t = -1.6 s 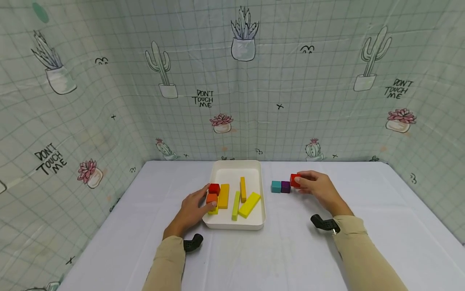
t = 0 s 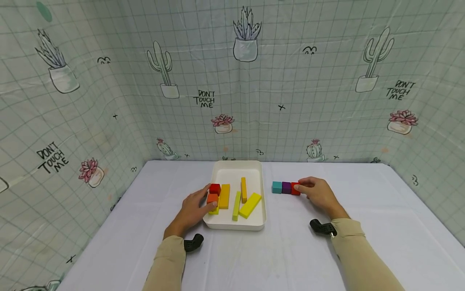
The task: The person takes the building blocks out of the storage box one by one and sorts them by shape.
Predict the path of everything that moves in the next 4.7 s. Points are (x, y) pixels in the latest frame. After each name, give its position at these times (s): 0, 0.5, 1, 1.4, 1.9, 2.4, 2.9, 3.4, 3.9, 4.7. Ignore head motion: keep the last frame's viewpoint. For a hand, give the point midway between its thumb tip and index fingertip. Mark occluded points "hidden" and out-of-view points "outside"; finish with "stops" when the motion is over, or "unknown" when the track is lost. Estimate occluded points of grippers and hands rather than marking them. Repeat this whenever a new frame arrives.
right hand: (297, 183) (296, 184) (299, 181) (298, 171) (274, 168) (257, 170) (247, 171) (237, 175) (230, 177) (222, 182)

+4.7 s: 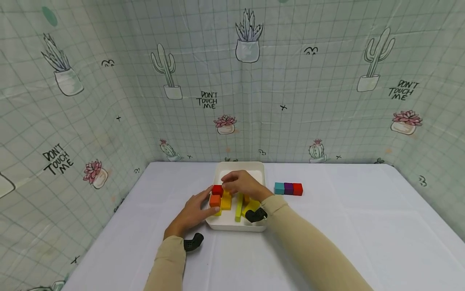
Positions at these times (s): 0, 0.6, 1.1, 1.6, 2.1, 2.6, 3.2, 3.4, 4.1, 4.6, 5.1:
red cube: (217, 190) (217, 190) (216, 190) (217, 188) (219, 183) (227, 179) (236, 177) (240, 177) (251, 176) (258, 177) (274, 176)
right hand: (224, 183) (222, 186) (220, 187) (221, 187) (224, 180) (230, 176) (240, 172) (243, 172) (255, 171) (262, 172) (277, 172)

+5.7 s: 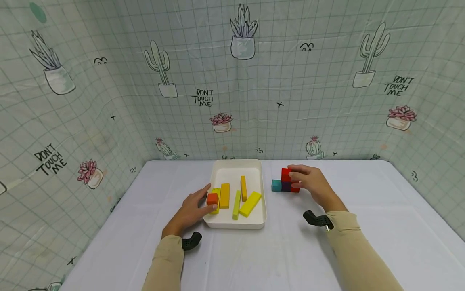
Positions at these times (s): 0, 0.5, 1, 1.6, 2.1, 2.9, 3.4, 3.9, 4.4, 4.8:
red cube: (286, 175) (296, 175) (300, 176) (307, 179) (306, 184) (305, 186) (305, 187) stops
right hand: (289, 170) (299, 170) (303, 171) (309, 173) (309, 178) (308, 182) (309, 183) (309, 183) (307, 171) (288, 168)

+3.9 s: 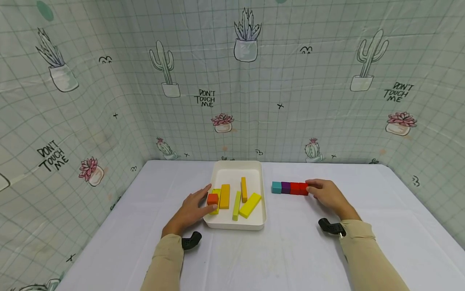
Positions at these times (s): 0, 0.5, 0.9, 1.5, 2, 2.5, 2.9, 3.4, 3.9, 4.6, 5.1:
lime-yellow rectangular block: (237, 205) (237, 205) (237, 205) (237, 205) (237, 205) (237, 205) (237, 205) (237, 205) (237, 205) (236, 217) (237, 212)
right hand: (307, 184) (305, 172) (287, 169) (259, 173) (243, 179) (230, 188) (224, 192) (221, 195) (219, 198) stops

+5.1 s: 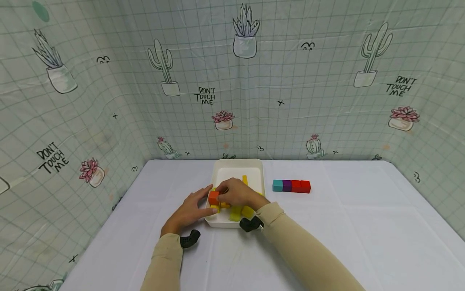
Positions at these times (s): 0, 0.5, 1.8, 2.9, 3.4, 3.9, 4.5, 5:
orange cube: (214, 197) (219, 191) (233, 178) (257, 176) (268, 175) (286, 174) (301, 171) (312, 175)
right hand: (219, 195) (223, 190) (236, 176) (260, 172) (271, 171) (288, 169) (303, 165) (314, 169)

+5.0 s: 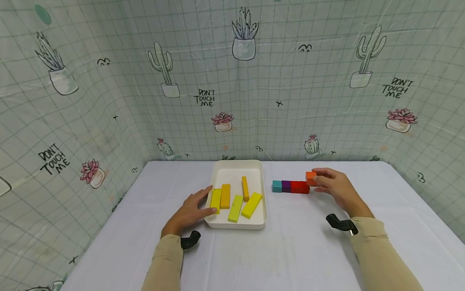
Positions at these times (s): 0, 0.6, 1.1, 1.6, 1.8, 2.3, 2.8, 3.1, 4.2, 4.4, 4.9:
right hand: (313, 172) (317, 177) (316, 182) (315, 182) (318, 177) (297, 170) (283, 168) (270, 166) (249, 170) (247, 172) (245, 175)

